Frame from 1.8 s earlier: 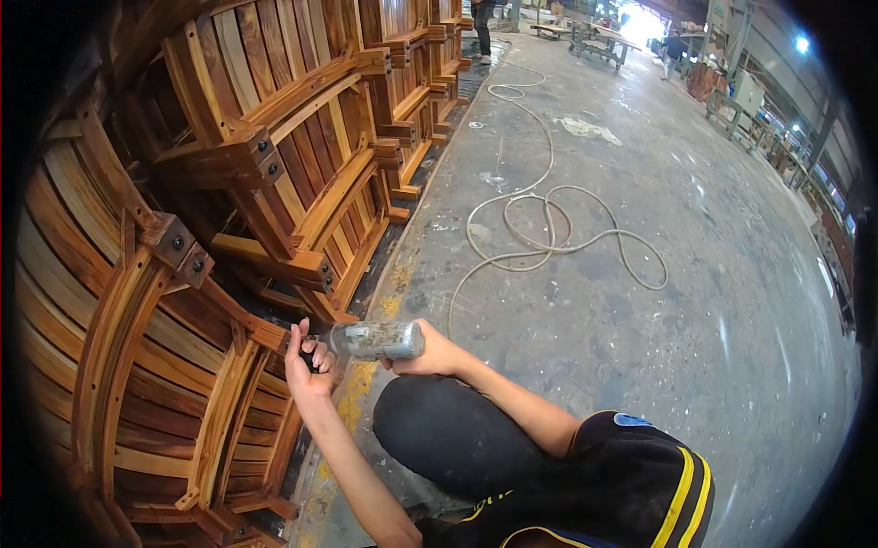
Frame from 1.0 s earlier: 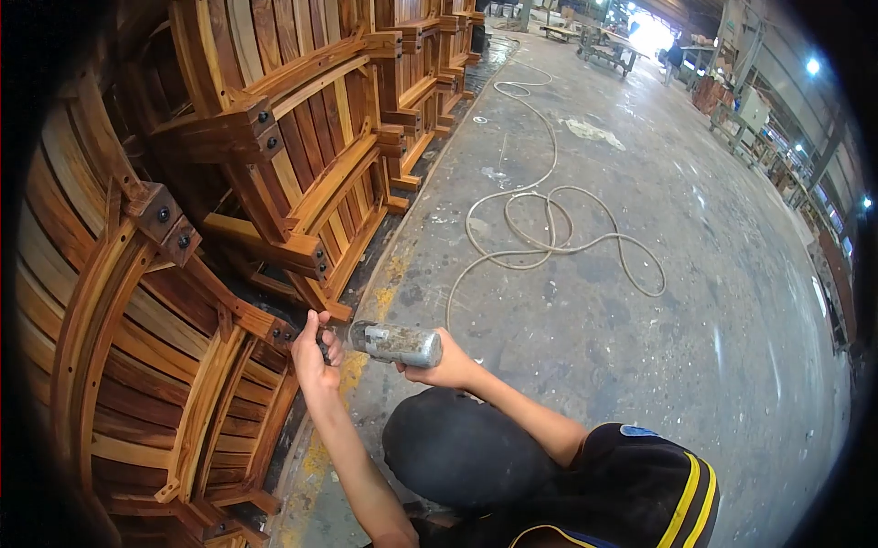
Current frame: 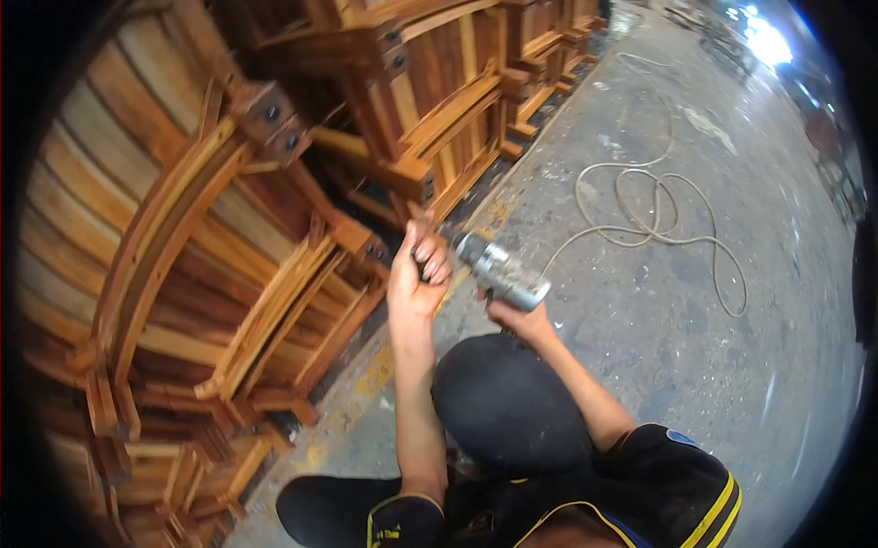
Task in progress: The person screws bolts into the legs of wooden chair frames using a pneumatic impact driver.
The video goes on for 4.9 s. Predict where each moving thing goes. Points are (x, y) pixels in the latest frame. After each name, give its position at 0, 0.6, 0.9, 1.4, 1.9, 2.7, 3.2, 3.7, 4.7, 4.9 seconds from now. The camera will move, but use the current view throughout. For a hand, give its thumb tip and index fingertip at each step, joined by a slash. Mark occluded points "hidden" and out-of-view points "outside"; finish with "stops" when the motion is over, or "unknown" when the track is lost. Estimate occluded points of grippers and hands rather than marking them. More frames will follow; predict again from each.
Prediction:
silver pneumatic impact driver: (508, 275) (508, 275) (504, 280) (505, 279) (509, 279) (507, 287) (506, 285) (509, 288) (459, 61) outside
handful of black plastic foot caps: (423, 266) (417, 267) (412, 272) (416, 271) (415, 270) (406, 270) (411, 264) (411, 267) (265, 72) outside
left hand: (405, 223)/(427, 217) (408, 241)/(420, 237) (400, 249)/(421, 239) (408, 243)/(423, 239) (402, 237)/(423, 238) (401, 230)/(428, 243) (400, 231)/(431, 230) (406, 232)/(431, 242) (241, 24)/outside unknown
right hand: (492, 306)/(486, 290) (494, 311)/(488, 297) (495, 307)/(489, 292) (496, 311)/(493, 294) (499, 315)/(493, 301) (497, 323)/(490, 308) (498, 321)/(490, 299) (498, 323)/(493, 304) (452, 131)/(421, 80) outside

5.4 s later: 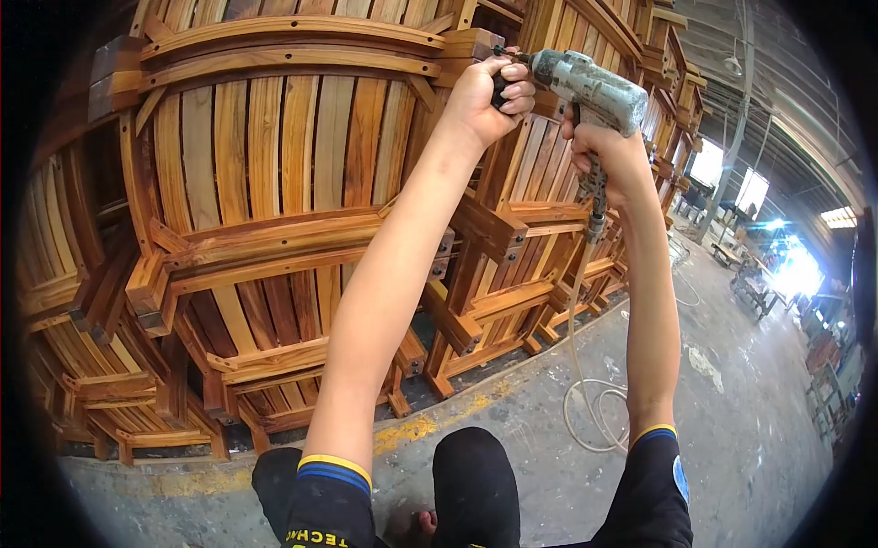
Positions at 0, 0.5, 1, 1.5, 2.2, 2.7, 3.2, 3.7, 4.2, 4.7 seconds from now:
silver pneumatic impact driver: (593, 92) (593, 81) (598, 72) (599, 68) (601, 75) (585, 68) (584, 68) (589, 70) (583, 66) (490, 276)
handful of black plastic foot caps: (499, 90) hidden hidden hidden hidden hidden hidden (290, 438) hidden hidden
left hand: (509, 56)/(510, 54) (451, 25)/(450, 38) (422, 37)/(414, 46) (436, 47)/(431, 58) (415, 45)/(413, 55) (443, 25)/(436, 34) (433, 47)/(436, 48) (281, 406)/(295, 416) (313, 490)/(324, 493) (271, 492)/(280, 492)
right hand: (577, 139)/(569, 115) (582, 132)/(573, 113) (591, 128)/(579, 110) (588, 119)/(577, 105) (588, 120)/(579, 107) (579, 115)/(575, 105) (578, 116)/(573, 103) (580, 109)/(578, 101) (581, 108)/(581, 108) (467, 327)/(457, 284)

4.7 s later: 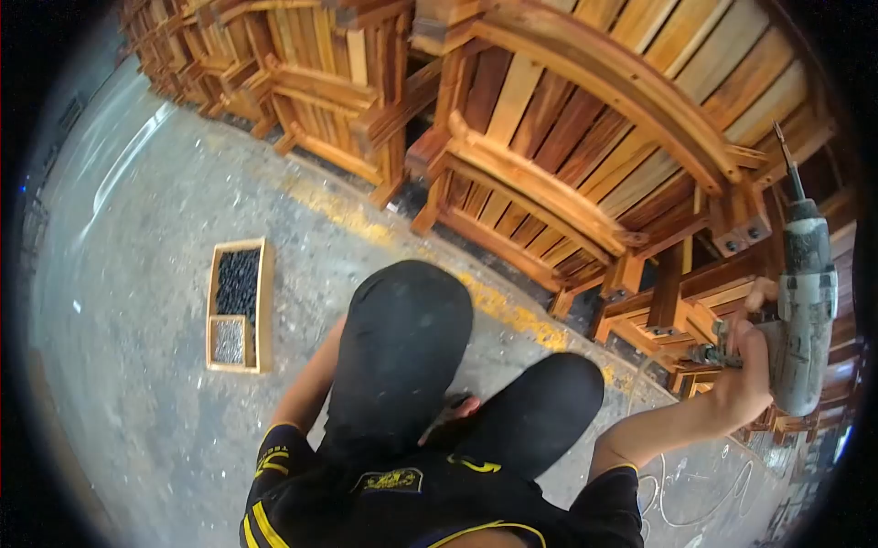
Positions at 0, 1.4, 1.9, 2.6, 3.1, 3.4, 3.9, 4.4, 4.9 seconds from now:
silver pneumatic impact driver: (804, 310) (506, 366) (453, 374) (421, 349) (404, 336) (400, 349) (420, 287) (395, 277) (381, 270)
handful of black plastic foot caps: hidden hidden (399, 268) (366, 270) (371, 278) (369, 286) (366, 252) (375, 207) (379, 203)
left hand: (390, 263)/(397, 270) (348, 312)/(336, 312) (404, 260)/(412, 274) (375, 260)/(390, 259) (385, 271)/(398, 273) (388, 278)/(395, 288) (382, 237)/(388, 245) (394, 190)/(396, 200) (408, 191)/(405, 205)
right hand: (746, 325)/(778, 282) (483, 387)/(493, 373) (436, 393)/(447, 376) unknown

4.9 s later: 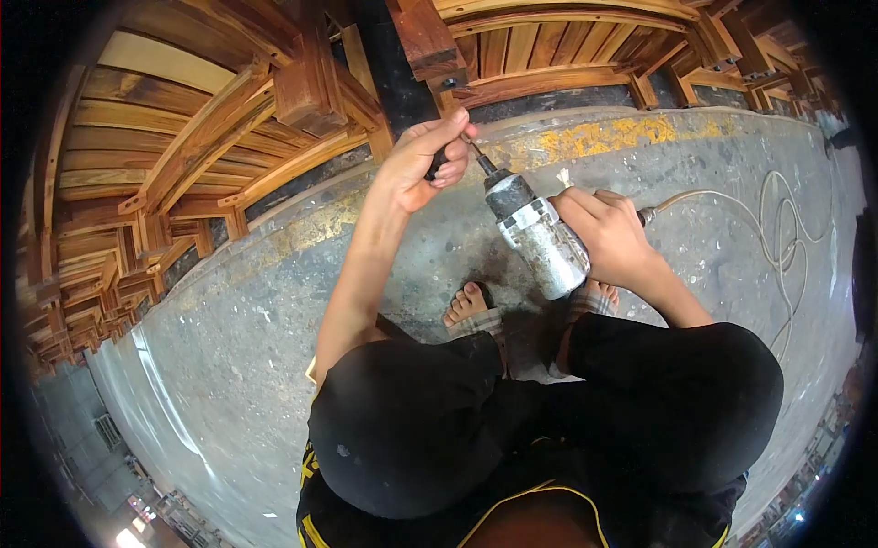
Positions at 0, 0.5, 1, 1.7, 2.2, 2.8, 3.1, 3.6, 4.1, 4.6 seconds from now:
silver pneumatic impact driver: (536, 237) (533, 232) (536, 231) (533, 239) (527, 241) (524, 232) (531, 227) (509, 211) (504, 203) (500, 202)
handful of black plastic foot caps: (436, 163) (451, 163) (446, 186) (441, 165) (442, 160) (429, 157) (441, 148) (428, 139) stops
black foot cap with screw: hidden hidden hidden hidden (459, 135) (460, 118) (469, 109) (458, 100) (460, 92) (456, 91)
left hand: (458, 112)/(470, 132) (476, 116)/(487, 137) (438, 151)/(464, 154) (438, 128)/(459, 142) (454, 119)/(468, 136) (447, 101)/(464, 119) (465, 94)/(479, 114) (458, 83)/(471, 104) (458, 81)/(474, 90) (455, 82)/(472, 89)
right hand: (562, 240)/(557, 213) (559, 237)/(557, 213) (563, 228)/(554, 205) (560, 234)/(551, 215) (554, 240)/(547, 220) (556, 227)/(541, 205) (558, 223)/(544, 197) (543, 209)/(532, 187) (541, 205)/(529, 178) (537, 206)/(527, 180)

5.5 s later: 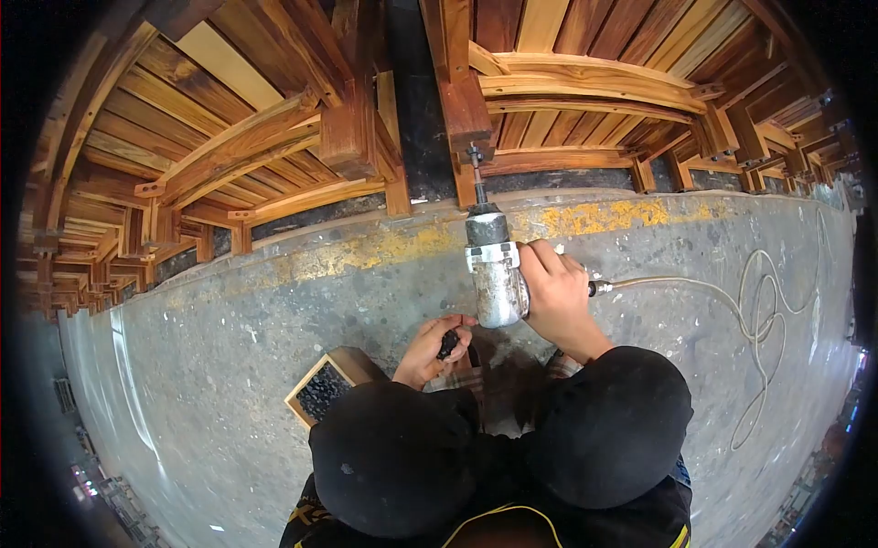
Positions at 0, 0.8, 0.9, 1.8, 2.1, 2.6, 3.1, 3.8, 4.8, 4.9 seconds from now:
silver pneumatic impact driver: (495, 269) (490, 257) (491, 257) (491, 257) (494, 307) (512, 319) (519, 312) (528, 310) (520, 319) (518, 320)
handful of black plastic foot caps: (449, 344) (442, 340) (442, 337) (435, 328) (410, 273) (437, 241) (450, 232) (453, 259) (437, 246) (437, 244)
left hand: (457, 320)/(470, 324) (452, 315)/(466, 314) (449, 314)/(466, 312) (436, 299)/(448, 296) (411, 229)/(427, 239) (463, 192)/(467, 218) (484, 192)/(484, 219) (453, 230)/(472, 234) (436, 205)/(456, 218) (436, 199)/(458, 212)
right hand: (527, 276)/(520, 256) (520, 269)/(516, 247) (521, 269)/(517, 248) (512, 276)/(516, 250) (521, 316)/(514, 292) (534, 329)/(532, 303) (540, 327)/(539, 298) (543, 317)/(543, 288) (537, 327)/(536, 300) (536, 327)/(535, 301)

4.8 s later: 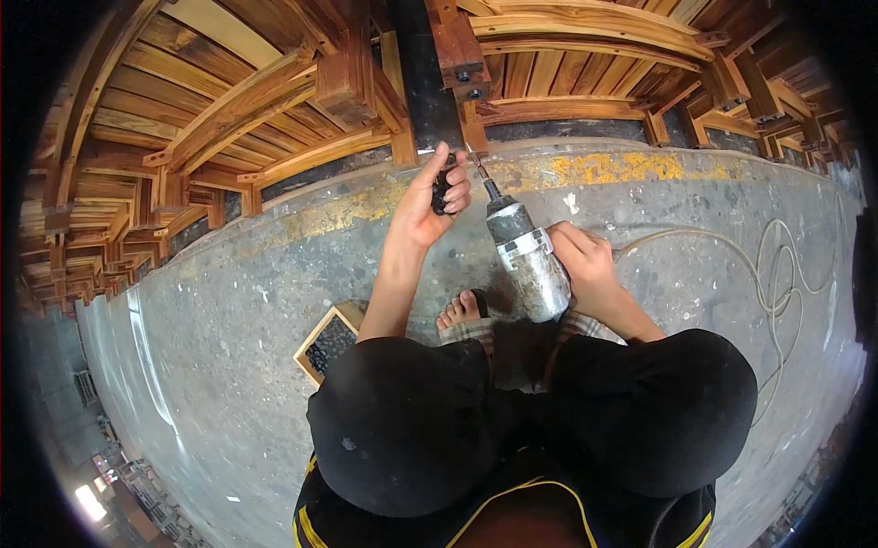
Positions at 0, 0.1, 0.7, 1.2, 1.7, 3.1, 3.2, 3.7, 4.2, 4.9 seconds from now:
silver pneumatic impact driver: (528, 262) (526, 262) (523, 262) (529, 256) (560, 166) (646, 40) (647, 41) (656, 47) (681, 35) (688, 6)
handful of black plastic foot caps: (442, 188) (441, 184) (442, 194) (444, 195) (422, 72) outside outside outside outside hidden
left hand: (439, 145)/(461, 159) (438, 139)/(461, 152) (444, 143)/(466, 152) (457, 145)/(474, 154) outside unknown
right hand: (547, 271)/(544, 240) (546, 271)/(543, 242) (544, 272)/(543, 250) (542, 273)/(546, 243) (593, 180)/(590, 138) (624, 84)/(625, 1) (625, 84)/(626, 0) (629, 90)/(637, 11) (631, 87)/(641, 5) (621, 94)/(627, 15)

